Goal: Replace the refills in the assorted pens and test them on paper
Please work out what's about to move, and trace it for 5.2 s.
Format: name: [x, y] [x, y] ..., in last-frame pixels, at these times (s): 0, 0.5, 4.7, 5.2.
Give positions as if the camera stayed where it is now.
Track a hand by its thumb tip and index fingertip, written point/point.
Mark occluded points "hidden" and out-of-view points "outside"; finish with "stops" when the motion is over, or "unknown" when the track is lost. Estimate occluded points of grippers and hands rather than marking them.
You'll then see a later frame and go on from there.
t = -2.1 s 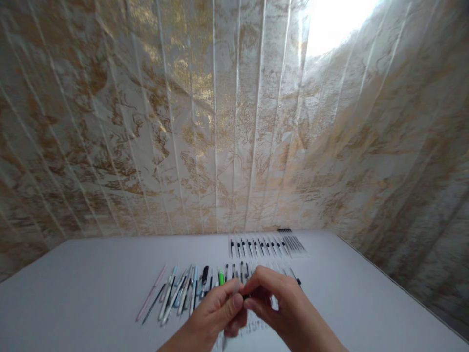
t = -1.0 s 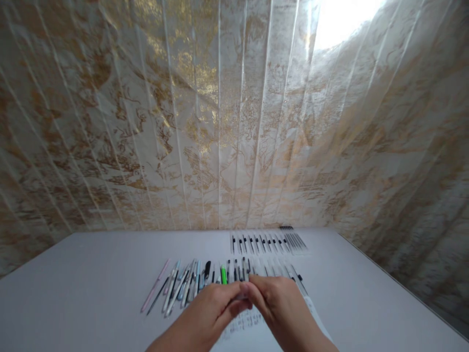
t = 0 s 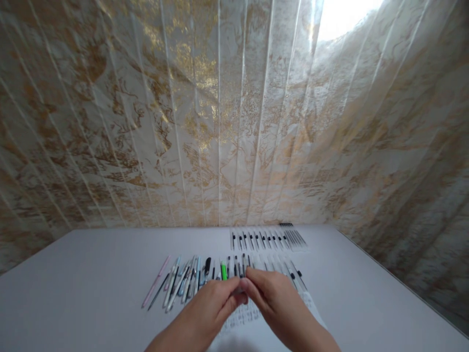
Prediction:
clear gel pen: [240, 288] [242, 286] [255, 344] [246, 312]
left hand: [249, 291]/[249, 307] [247, 291]/[249, 302] [232, 336]/[231, 288] [252, 326]/[243, 291]

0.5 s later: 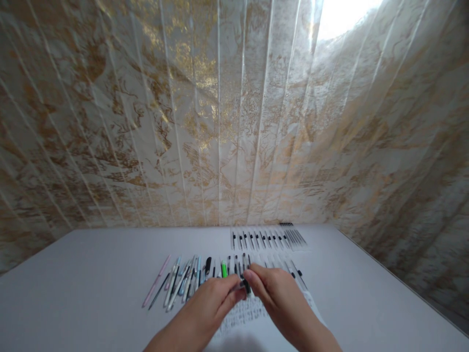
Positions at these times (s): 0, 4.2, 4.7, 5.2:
clear gel pen: [242, 286] [256, 343] [246, 311] [304, 230]
left hand: [247, 290]/[249, 301] [233, 336]/[231, 288] [252, 325]/[243, 291] unknown

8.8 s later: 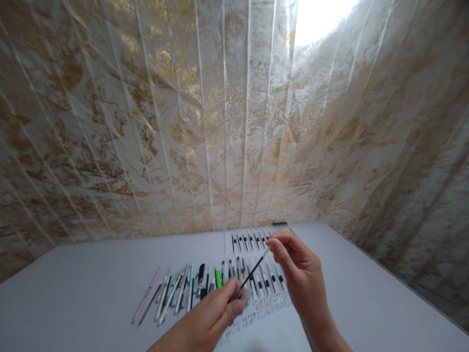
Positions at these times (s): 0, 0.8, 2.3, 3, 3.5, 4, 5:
clear gel pen: [237, 292] [225, 297] [224, 267] [233, 284] [232, 287] stops
black pen end plug: hidden hidden [248, 265] [238, 281] hidden hidden hidden
left hand: [246, 301]/[241, 314] [236, 304]/[248, 287] [229, 270]/[229, 282] [233, 288]/[238, 292] [233, 288]/[236, 305] [235, 298]/[237, 303] [232, 292]/[238, 301]
right hand: [271, 242]/[271, 254] [232, 301]/[226, 303] [249, 268]/[243, 270] [240, 280]/[237, 284] [229, 274]/[237, 289] [233, 277]/[235, 284] [230, 272]/[238, 295]

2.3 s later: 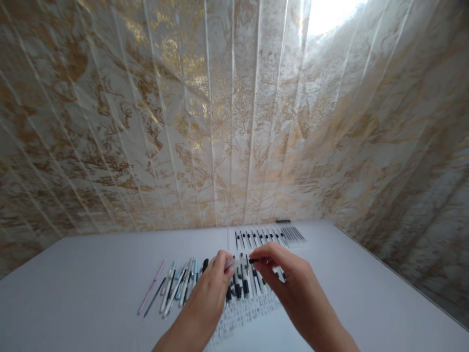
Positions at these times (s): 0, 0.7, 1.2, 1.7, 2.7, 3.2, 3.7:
clear gel pen: [229, 263] [238, 280] [237, 283] [237, 284] [235, 284] stops
black pen end plug: [253, 261] [242, 276] hidden hidden hidden hidden hidden
left hand: [234, 266]/[234, 277] [239, 283]/[243, 287] [239, 284]/[242, 300] [241, 293]/[243, 299] [238, 288]/[244, 296] [236, 287]/[241, 296] [235, 283]/[239, 292]
right hand: [255, 265]/[249, 267] [245, 276]/[243, 280] [235, 269]/[243, 285] [239, 272]/[241, 280] [236, 268]/[244, 291] [236, 268]/[241, 285] [230, 270]/[238, 284]

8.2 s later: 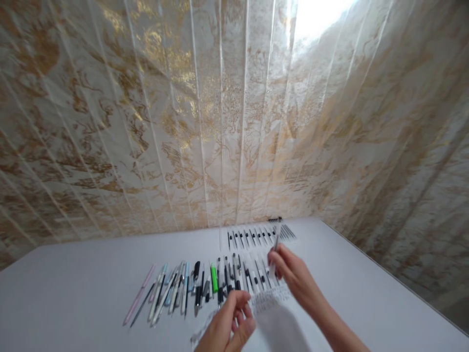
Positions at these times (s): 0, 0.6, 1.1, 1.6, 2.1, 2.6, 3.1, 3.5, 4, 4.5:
clear gel pen: [277, 241] [294, 231] [295, 230] [295, 230] [295, 230] hidden hidden hidden hidden hidden
clear gel pen: [221, 240] [221, 240] hidden hidden hidden hidden [213, 224] [206, 225] [213, 228] [217, 229]
black ink refill: [229, 241] [229, 241] hidden hidden hidden [224, 232] [210, 240] [210, 240] [210, 240] [215, 235]
right hand: [273, 253]/[273, 265] [293, 229]/[295, 227] [296, 220]/[293, 215] [307, 221]/[303, 214] [304, 221]/[299, 215] [302, 223]/[297, 216] [303, 223]/[298, 216] [302, 224]/[297, 216] stops

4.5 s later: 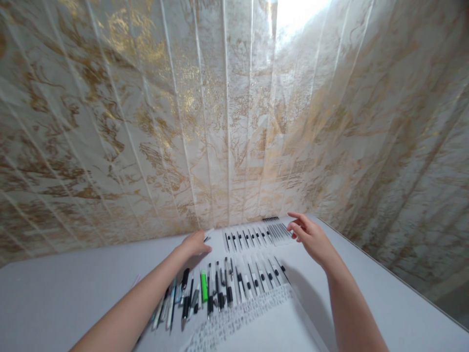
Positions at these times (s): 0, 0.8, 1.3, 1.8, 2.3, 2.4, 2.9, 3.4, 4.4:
clear gel pen: [208, 233] [218, 246] [218, 286] [216, 289] [208, 286] [206, 281] [212, 284] [214, 288] [205, 289]
black ink refill: [207, 240] [220, 245] [245, 254] [216, 283] hidden hidden hidden hidden hidden
black pen end plug: hidden hidden hidden hidden hidden [215, 287] [221, 266] [222, 272] hidden
left hand: [210, 243]/[208, 238] [227, 247]/[222, 258] [227, 295]/[222, 308] [231, 299]/[225, 307] [217, 287]/[216, 301] [214, 278]/[212, 298] [227, 295]/[230, 301] [225, 300]/[227, 307] [217, 289]/[207, 307]
right hand: [291, 224]/[286, 216] [247, 234]/[243, 237] [270, 221]/[264, 238] [223, 262]/[220, 267] [221, 298]/[217, 301] [219, 289]/[216, 293] [226, 266]/[220, 267] [227, 272]/[221, 275] [212, 275]/[227, 293]

